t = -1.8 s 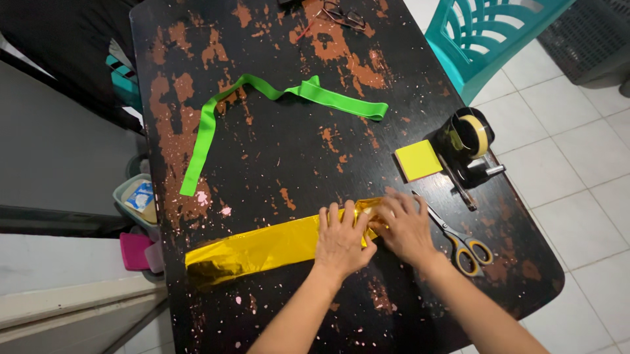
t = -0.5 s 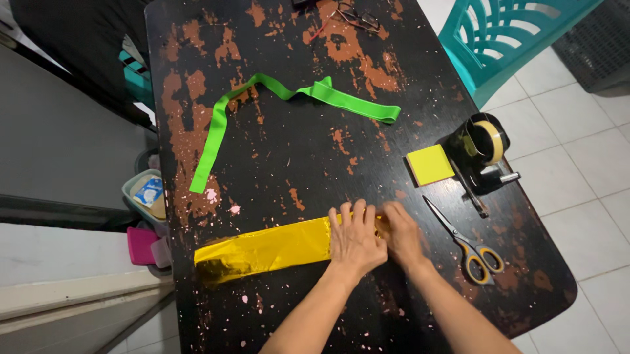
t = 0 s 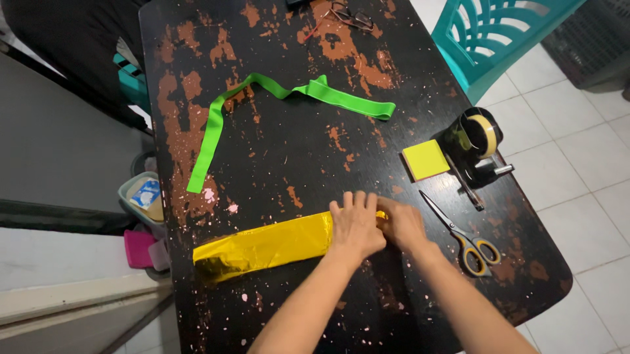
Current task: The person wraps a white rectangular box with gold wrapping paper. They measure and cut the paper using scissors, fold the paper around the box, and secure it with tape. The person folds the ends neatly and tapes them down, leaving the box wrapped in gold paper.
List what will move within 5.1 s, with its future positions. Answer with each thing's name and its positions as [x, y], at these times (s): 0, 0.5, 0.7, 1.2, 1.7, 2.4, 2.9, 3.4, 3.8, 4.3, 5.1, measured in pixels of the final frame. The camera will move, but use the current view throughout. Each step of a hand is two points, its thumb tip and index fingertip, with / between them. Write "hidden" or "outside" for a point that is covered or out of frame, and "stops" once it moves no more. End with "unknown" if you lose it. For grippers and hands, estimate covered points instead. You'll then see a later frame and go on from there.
box wrapped in gold paper: [294, 240] [295, 240] [297, 236] [295, 232] [304, 238] [308, 233] [307, 236] [306, 235] [306, 233] [302, 235] [302, 236]
left hand: [373, 230]/[370, 204] [377, 219]/[371, 209] [381, 225]/[373, 208] [376, 216]/[374, 204] [366, 217]/[372, 207] [369, 215]/[371, 213] [369, 213]/[373, 211] stops
right hand: [375, 221]/[371, 201] [382, 220]/[387, 203] [372, 251]/[385, 228] [358, 236]/[375, 225] [359, 235]/[367, 221] [373, 229]/[374, 217] [382, 214]/[398, 215] [395, 209]/[400, 218] [365, 226]/[375, 208] [372, 221]/[381, 220] [397, 217]/[391, 210]

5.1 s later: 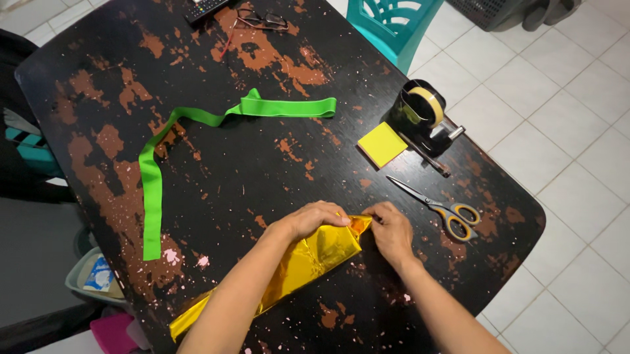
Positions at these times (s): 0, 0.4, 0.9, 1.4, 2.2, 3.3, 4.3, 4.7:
box wrapped in gold paper: [286, 272] [287, 274] [289, 271] [287, 272] [287, 268] [313, 297] [308, 306] [314, 301]
left hand: [344, 221]/[347, 223] [344, 222]/[345, 224] [340, 221]/[348, 225] [345, 223]/[345, 224] [345, 216]/[349, 221] [344, 245]/[344, 222] [347, 247]/[349, 229] [356, 216]/[366, 212]
right hand: [374, 218]/[366, 212] [369, 217]/[364, 213] [366, 214]/[360, 214] [353, 214]/[358, 221] [337, 238]/[359, 214] [355, 225]/[355, 222] [361, 231]/[356, 220] [364, 230]/[370, 216]

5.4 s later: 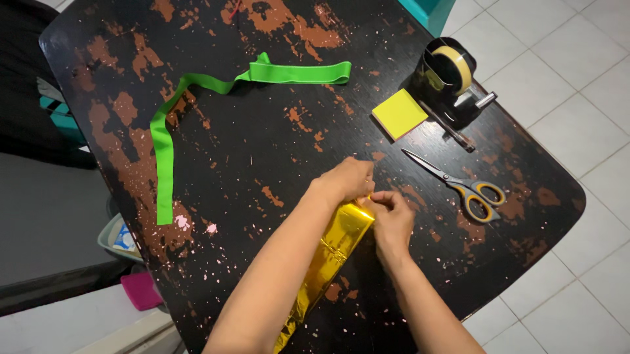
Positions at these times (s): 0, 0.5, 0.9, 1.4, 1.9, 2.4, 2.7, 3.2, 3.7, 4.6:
box wrapped in gold paper: [316, 274] [316, 274] [309, 272] [309, 272] [304, 274] stops
left hand: [368, 186]/[365, 181] [368, 186]/[364, 173] [354, 177]/[358, 177] [350, 189]/[354, 182] [352, 203]/[345, 198] [352, 212]/[347, 206] [351, 212]/[348, 208] [354, 213]/[340, 195] [354, 214]/[342, 189] [352, 215]/[341, 197]
right hand: [363, 200]/[371, 197] [359, 200]/[365, 195] [355, 198]/[357, 195] [352, 192]/[356, 190] [358, 198]/[362, 194] [362, 195]/[361, 189] [362, 190]/[363, 177] [353, 190]/[350, 191] [353, 194]/[350, 193] [368, 199]/[351, 197]

